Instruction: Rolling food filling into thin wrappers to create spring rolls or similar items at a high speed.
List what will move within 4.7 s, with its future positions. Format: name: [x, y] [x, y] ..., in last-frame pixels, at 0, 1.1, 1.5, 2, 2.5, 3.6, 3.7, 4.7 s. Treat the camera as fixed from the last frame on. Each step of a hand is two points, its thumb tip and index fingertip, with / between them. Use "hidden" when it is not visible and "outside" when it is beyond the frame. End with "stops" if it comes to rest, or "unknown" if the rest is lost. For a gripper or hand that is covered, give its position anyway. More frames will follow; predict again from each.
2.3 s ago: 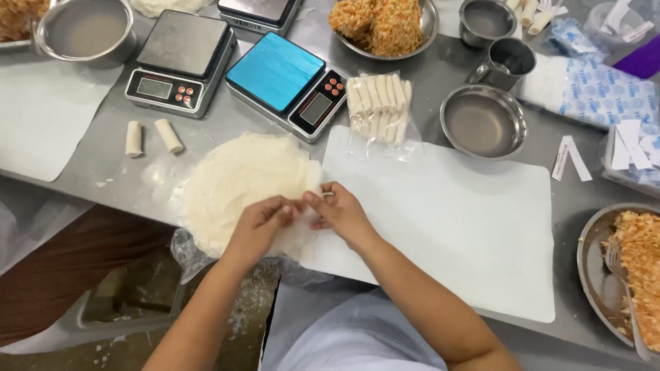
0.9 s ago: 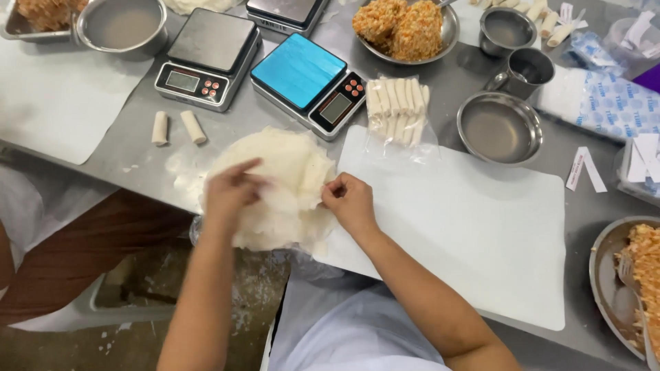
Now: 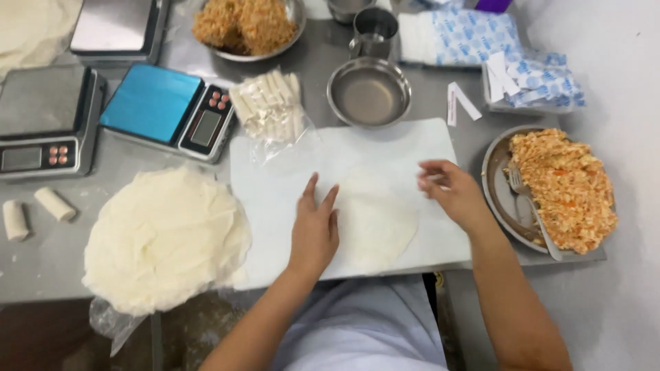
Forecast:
metal fork: [532, 209] [477, 219] [388, 239] [493, 204] [523, 210] stops
thin spring roll wrapper: [373, 222] [369, 221] [369, 221] [372, 208] [371, 209] [361, 216] stops
portion of orange filling: hidden [455, 192] [362, 232] hidden hidden hidden hidden hidden
left hand: [329, 212]/[336, 188] [343, 266]/[359, 255] [350, 263]/[347, 263] [354, 214]/[352, 212] [354, 232]/[365, 222] [365, 270]/[371, 235] [365, 270]/[372, 233] [369, 291]/[365, 228]
right hand: [419, 184]/[424, 166] [491, 244]/[485, 227] [414, 248]/[405, 249] [501, 226]/[503, 235] [384, 233]/[391, 231] [378, 175]/[368, 149] [365, 132]/[371, 113] [380, 264]/[382, 212]

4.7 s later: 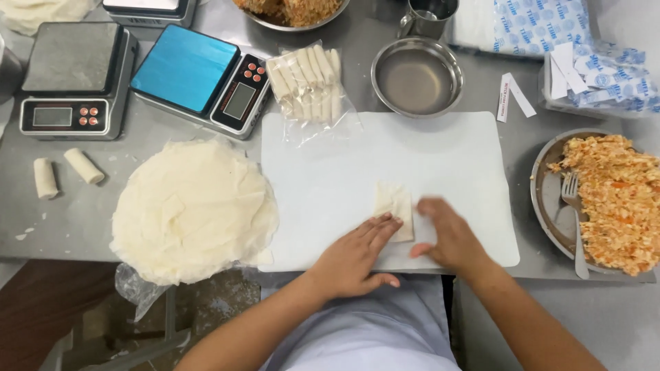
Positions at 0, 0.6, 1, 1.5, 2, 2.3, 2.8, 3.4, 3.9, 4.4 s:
metal fork: [576, 221] [576, 221] [576, 221] [576, 221] [576, 221] [576, 221] [575, 209] [588, 182] [438, 225] [580, 202]
thin spring roll wrapper: [394, 210] [396, 203] [399, 199] [363, 229] [346, 156] stops
thin spring roll wrapper: hidden hidden hidden hidden [276, 213] [367, 221] [421, 211] stops
left hand: [401, 291]/[400, 224] [383, 208]/[387, 203] [370, 206]/[389, 192] [343, 219]/[341, 199] [231, 198]/[237, 196] [338, 225]/[335, 184] [393, 241]/[386, 242] [429, 218]/[435, 167] [392, 248]/[392, 247] [396, 242]/[387, 247]
right hand: [411, 261]/[417, 207] [405, 209]/[404, 202] [406, 205]/[409, 197] [352, 241]/[351, 221] [313, 210]/[311, 140] [401, 233]/[395, 172] [577, 231]/[594, 239] [596, 229]/[588, 191] [483, 257]/[462, 250] [599, 238]/[589, 206]

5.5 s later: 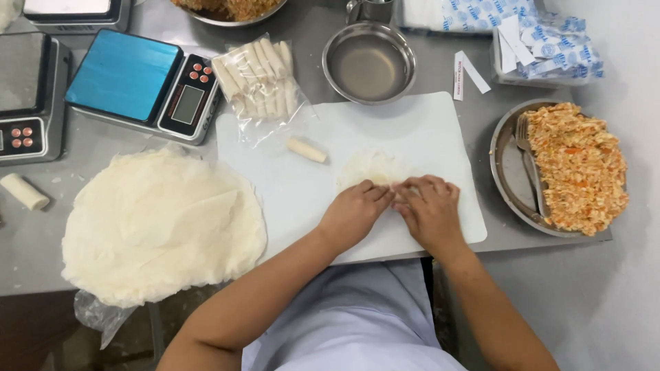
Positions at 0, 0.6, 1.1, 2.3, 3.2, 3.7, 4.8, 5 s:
thin spring roll wrapper: [376, 173] [377, 178] [364, 185] [370, 187] [373, 179] [376, 175] [325, 185] [287, 145]
left hand: [376, 206]/[391, 194] [363, 212]/[375, 191] [343, 211]/[348, 201] [385, 242]/[383, 201] [358, 195]/[362, 179] [359, 175]/[369, 165] [259, 250]/[247, 232] [244, 241]/[241, 234]
right hand: [395, 204]/[397, 189] [385, 199]/[389, 200] [383, 207]/[381, 199] [368, 190]/[356, 156] [384, 199]/[386, 193] [382, 174]/[382, 163] [322, 201]/[327, 176] [261, 227]/[245, 161]

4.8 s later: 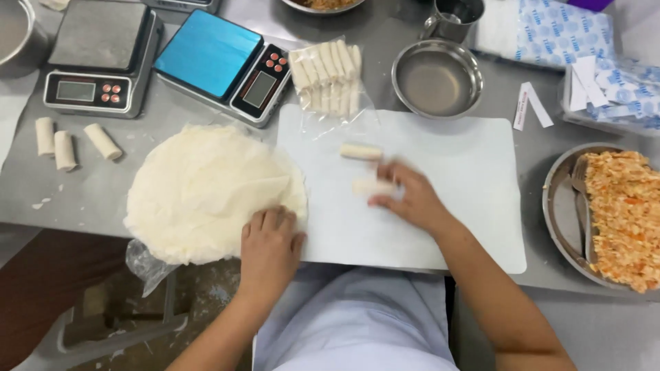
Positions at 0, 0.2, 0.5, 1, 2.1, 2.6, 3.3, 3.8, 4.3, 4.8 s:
metal fork: [586, 206] [586, 206] [586, 206] [586, 206] [586, 206] [586, 206] [614, 195] [576, 225] [437, 240] [563, 210]
thin spring roll wrapper: [373, 188] [346, 143] stops
thin spring roll wrapper: [270, 196] [284, 200] [275, 207] [257, 195] [373, 215] [420, 209] [420, 209] [420, 209] [420, 209] [429, 198]
portion of orange filling: hidden hidden hidden hidden hidden hidden hidden [552, 196] [416, 227] hidden
left hand: [300, 238]/[292, 218] [293, 226]/[292, 218] [257, 194]/[269, 198] [219, 186]/[228, 182] [361, 220]/[362, 195] [383, 251]/[392, 247] [431, 271]/[450, 235] [426, 270]/[447, 237] [392, 259]/[390, 256] [401, 194]/[407, 190]
right hand: [370, 201]/[379, 179] [314, 215]/[310, 150] [300, 231]/[293, 173] [310, 221]/[298, 221] [400, 177]/[406, 172] [486, 249]/[489, 250] [607, 234]/[610, 233] [591, 251]/[583, 235] [469, 252]/[456, 251] [581, 243]/[566, 256]

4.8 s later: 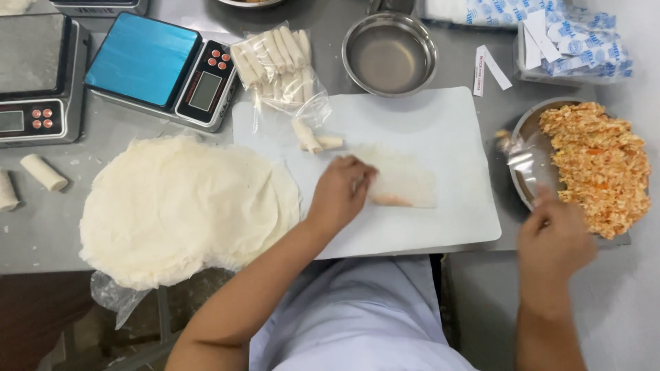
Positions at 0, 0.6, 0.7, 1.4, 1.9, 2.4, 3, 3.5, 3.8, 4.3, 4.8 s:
metal fork: [528, 173] [551, 185] stops
thin spring roll wrapper: [397, 181] [393, 184] [389, 182] [386, 180] [387, 182] [386, 182] [384, 177] [387, 169] [388, 177] [400, 187] [450, 106]
left hand: [370, 181]/[375, 176] [373, 210]/[386, 199] [372, 212]/[386, 196] [383, 225]/[393, 185] [395, 235]/[385, 194] [394, 236]/[387, 193] [368, 181]/[372, 178] [367, 173]/[376, 167] [362, 183]/[378, 171] [349, 207]/[344, 190] [290, 201]/[294, 179]
right hand: [548, 204]/[536, 218] [419, 200]/[437, 225] [403, 201]/[426, 218] [401, 176]/[394, 145] [393, 197]/[383, 159] [377, 180]/[370, 144] [392, 183]/[398, 167] [398, 169]/[395, 172] [393, 182]/[392, 170] [388, 202]/[388, 182] [313, 223]/[316, 204]

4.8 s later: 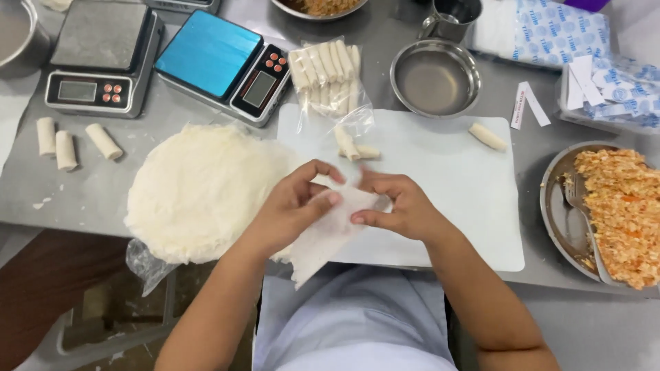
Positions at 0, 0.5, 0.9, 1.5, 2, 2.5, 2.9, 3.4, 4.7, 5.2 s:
metal fork: [584, 224] [584, 224] [594, 203] [567, 232] [462, 229] [455, 213] [606, 236] stops
thin spring roll wrapper: [330, 227] [439, 198] [420, 213] [420, 213] [420, 213] [420, 213] [432, 192] [423, 197] [419, 189] [419, 187]
portion of orange filling: hidden hidden hidden [554, 210] [418, 224] [418, 224] hidden hidden hidden hidden
left hand: [332, 199]/[337, 179] [398, 234]/[424, 226] [424, 251]/[433, 202] [426, 254]/[438, 209] [400, 255]/[393, 254] [399, 251]/[391, 253] [409, 213]/[428, 200] [400, 225]/[415, 212] [400, 194]/[410, 194] [397, 193]/[412, 186]
right hand: [348, 224]/[353, 207] [501, 221]/[488, 213] [603, 233]/[603, 225] [586, 259]/[578, 253] [495, 246]/[487, 261] [481, 238]/[464, 226] [491, 208]/[502, 199] [440, 216]/[454, 227] [425, 204]/[427, 200] [427, 201]/[425, 194]

